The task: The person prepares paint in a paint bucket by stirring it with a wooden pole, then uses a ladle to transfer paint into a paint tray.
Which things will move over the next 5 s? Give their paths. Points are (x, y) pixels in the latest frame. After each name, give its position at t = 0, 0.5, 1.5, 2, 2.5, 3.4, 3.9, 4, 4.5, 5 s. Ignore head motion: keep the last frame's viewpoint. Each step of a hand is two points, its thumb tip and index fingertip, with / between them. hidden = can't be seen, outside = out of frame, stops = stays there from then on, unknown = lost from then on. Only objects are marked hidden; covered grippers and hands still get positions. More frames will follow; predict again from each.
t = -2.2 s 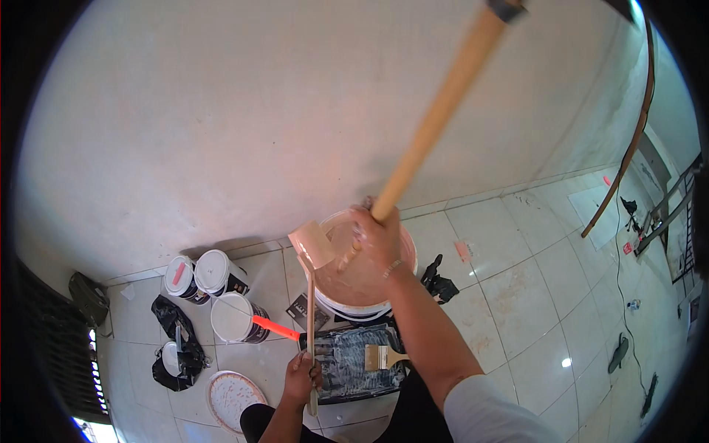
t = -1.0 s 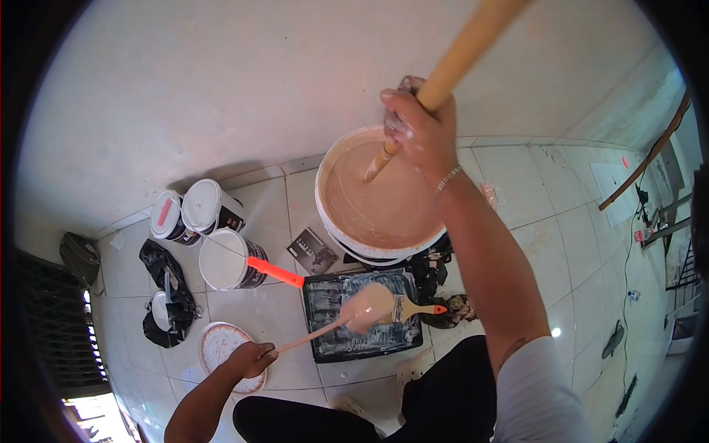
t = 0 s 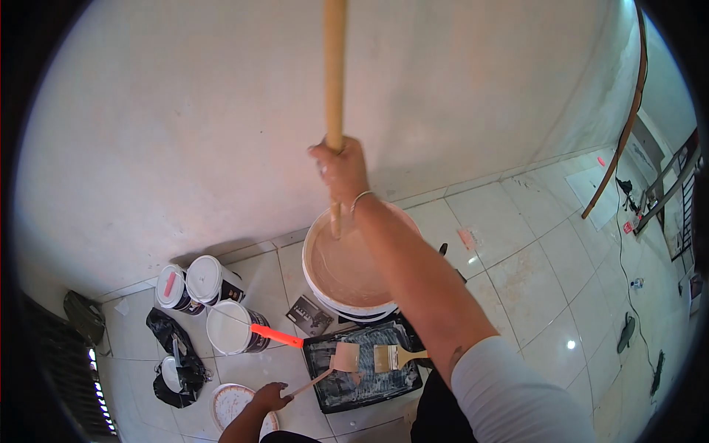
long wooden pole with black ties: (335, 72) (179, 130) (121, 135) (191, 158) (248, 69) (293, 35) (228, 44) (242, 37) (371, 15) (271, 20)
paint-covered long-handled ladle: (325, 374) (337, 360) stops
left hand: (292, 396)/(286, 386) (73, 57)/(124, 37) unknown
right hand: (310, 148)/(323, 159) (264, 239)/(268, 245) (256, 241)/(268, 248) (330, 254)/(339, 245) (309, 184)/(315, 191) (351, 179)/(352, 178) (296, 219)/(297, 216) (315, 224)/(314, 223) (386, 154)/(385, 155) (305, 163)/(307, 163)

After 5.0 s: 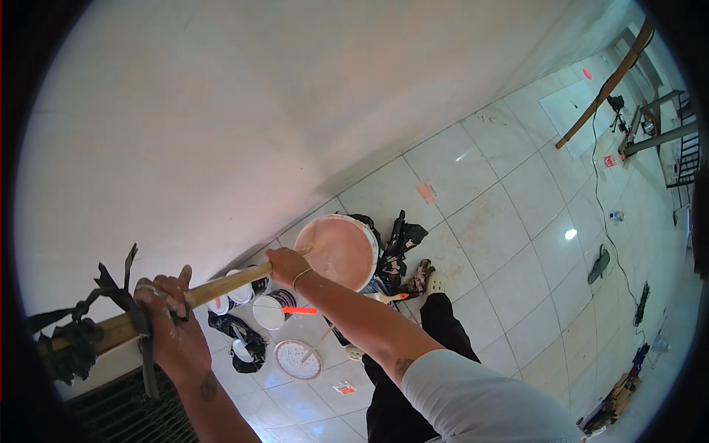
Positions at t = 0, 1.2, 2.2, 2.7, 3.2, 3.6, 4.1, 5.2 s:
long wooden pole with black ties: (213, 289) (236, 294) (257, 339) (237, 348) (245, 379) (254, 362) (224, 346) (206, 312)
left hand: (148, 287)/(161, 306) (170, 310)/(191, 322) (199, 383)/(211, 385) (188, 388)/(201, 393) (185, 410)/(203, 419) (205, 408)/(217, 409) (168, 375)/(184, 384) (138, 324)/(158, 339)
right hand: (271, 267)/(272, 263) (286, 260)/(286, 256) (314, 285)/(312, 279) (275, 298)/(275, 290) (301, 328)/(301, 322) (306, 300)/(304, 293) (273, 301)/(270, 293) (268, 273)/(267, 268)

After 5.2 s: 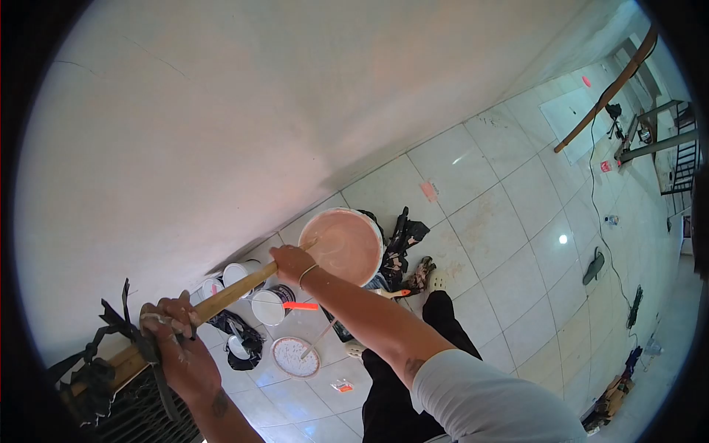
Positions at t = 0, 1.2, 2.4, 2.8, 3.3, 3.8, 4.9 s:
long wooden pole with black ties: (217, 302) (255, 221) (259, 216) (222, 197) (251, 332) (267, 340) (253, 347)
left hand: (147, 313)/(170, 331) (209, 166)/(219, 208) (176, 190)/(189, 218) (195, 218)/(195, 243) (285, 311)/(284, 312) (308, 293)/(314, 295) (294, 309)/(298, 316)
right hand: (277, 265)/(277, 259) (300, 226)/(299, 222) (308, 226)/(308, 223) (281, 254)/(283, 249) (305, 306)/(306, 298) (322, 277)/(319, 265) (322, 291)/(319, 284)

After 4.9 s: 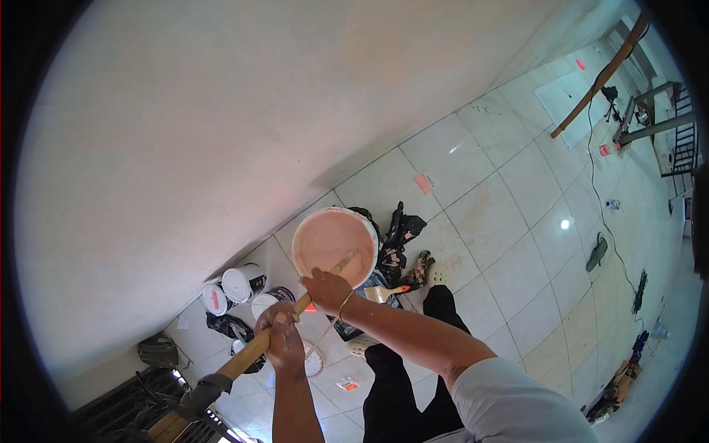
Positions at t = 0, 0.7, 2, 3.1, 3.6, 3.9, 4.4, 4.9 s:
long wooden pole with black ties: (246, 357) (210, 343) (201, 226) (219, 311) (198, 319) (203, 349) (227, 297) (216, 273)
left hand: (281, 318)/(286, 325) (241, 302)/(243, 315) (246, 210)/(241, 222) (259, 275)/(260, 277) (233, 285)/(234, 291) (235, 317)/(236, 327) (283, 265)/(278, 276) (266, 244)/(259, 255)
right hand: (314, 296)/(310, 289) (268, 289)/(265, 283) (269, 235)/(269, 229) (299, 264)/(296, 255) (264, 283)/(261, 272) (273, 309)/(269, 304) (312, 270)/(309, 263) (281, 244)/(280, 234)

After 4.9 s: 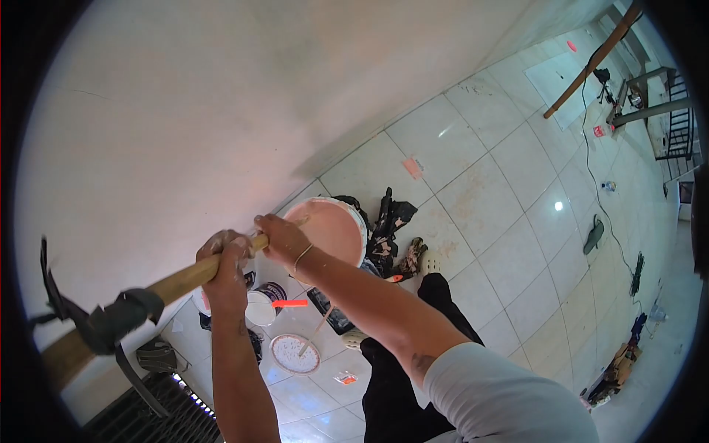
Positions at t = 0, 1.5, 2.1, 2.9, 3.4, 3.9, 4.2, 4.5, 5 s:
long wooden pole with black ties: (191, 278) (175, 342) (199, 343) (179, 342) (199, 354) (188, 329) (187, 355) (194, 356) (192, 311)
left hand: (236, 244)/(230, 256) (209, 297)/(210, 311) (239, 300)/(239, 312) (213, 299)/(215, 309) (235, 312)/(237, 324) (227, 275)/(226, 291) (216, 312)/(219, 325) (226, 317)/(228, 331) (231, 262)/(235, 270)
right hand: (261, 241)/(258, 230) (243, 289)/(242, 278) (283, 293)/(281, 284) (244, 292)/(243, 281) (284, 302)/(278, 294) (251, 268)/(251, 258) (246, 301)/(248, 293) (276, 310)/(271, 301) (279, 257)/(271, 248)

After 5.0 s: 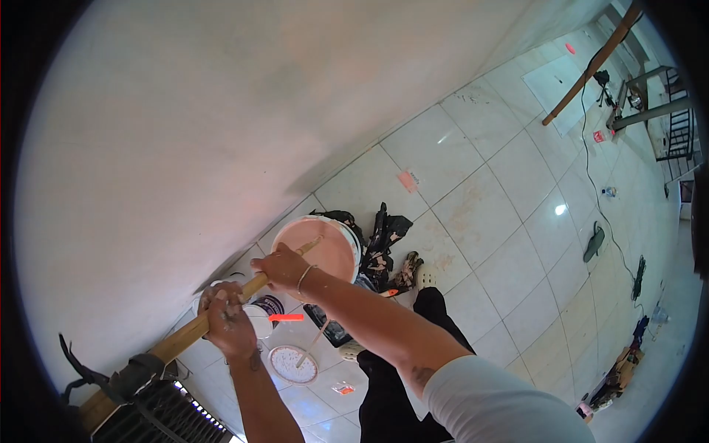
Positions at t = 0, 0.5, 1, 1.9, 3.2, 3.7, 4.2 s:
long wooden pole with black ties: (186, 336) (187, 379) (190, 358) (189, 369) (185, 365) (215, 390) (208, 373)
left hand: (218, 294)/(222, 301) (209, 337)/(213, 348) (224, 322)/(224, 331) (221, 329)/(224, 341) (221, 333)/(217, 328) (250, 360)/(247, 371) (241, 339)/(238, 349)
right hand: (269, 281)/(260, 272) (240, 323)/(241, 314) (276, 312)/(269, 302) (244, 316)/(247, 309) (237, 310)/(240, 301) (279, 328)/(279, 318) (260, 298)/(259, 291)

